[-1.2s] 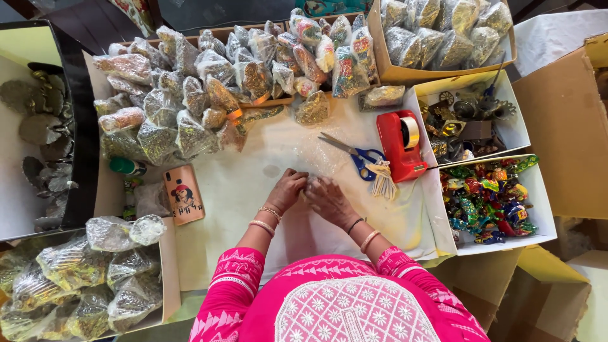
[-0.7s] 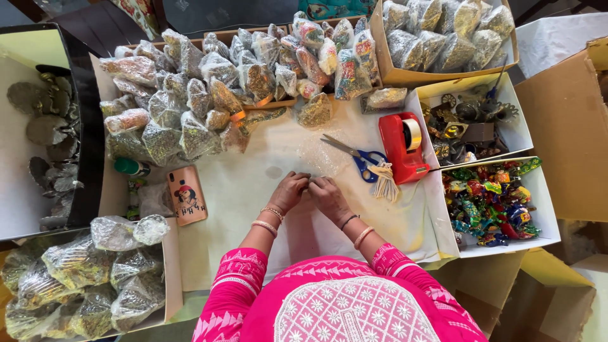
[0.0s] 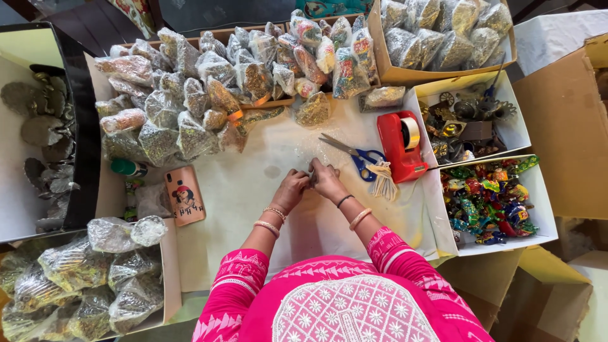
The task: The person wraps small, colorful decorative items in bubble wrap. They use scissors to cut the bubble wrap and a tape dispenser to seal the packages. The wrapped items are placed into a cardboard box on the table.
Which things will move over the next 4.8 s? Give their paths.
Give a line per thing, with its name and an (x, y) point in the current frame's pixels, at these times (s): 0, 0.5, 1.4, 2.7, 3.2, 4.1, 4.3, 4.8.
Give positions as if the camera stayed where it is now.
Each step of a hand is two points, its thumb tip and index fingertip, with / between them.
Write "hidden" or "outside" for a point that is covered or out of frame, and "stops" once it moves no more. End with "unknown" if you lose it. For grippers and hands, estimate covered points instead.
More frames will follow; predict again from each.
left hand: (304, 185)/(309, 185) (305, 184)/(314, 174) (308, 187)/(314, 177) (305, 187)/(312, 187) (305, 185)/(314, 176) (303, 189)/(315, 182) (303, 189)/(314, 185) (305, 189)/(315, 188)
right hand: (308, 185)/(311, 171) (313, 178)/(316, 175) (316, 188)/(317, 184) (321, 188)/(318, 185) (313, 182)/(316, 169) (329, 181)/(324, 170) (325, 180)/(326, 177) (323, 187)/(322, 183)

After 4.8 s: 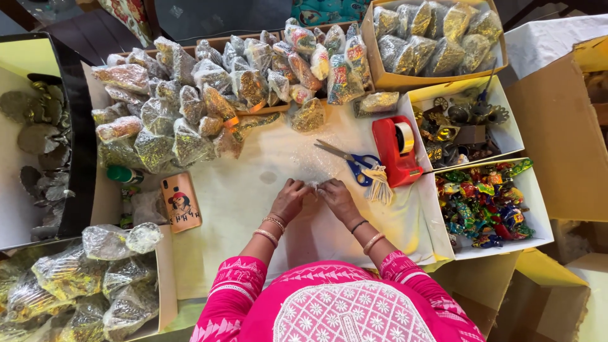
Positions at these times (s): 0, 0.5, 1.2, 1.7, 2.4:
left hand: (302, 194)/(312, 193) (305, 192)/(311, 190) (305, 193)/(308, 181) (305, 191)/(307, 191) (309, 192)/(311, 189)
right hand: (321, 192)/(320, 188) (314, 187)/(314, 180) (313, 193)/(311, 187) (320, 205)/(313, 187) (314, 189)/(315, 188)

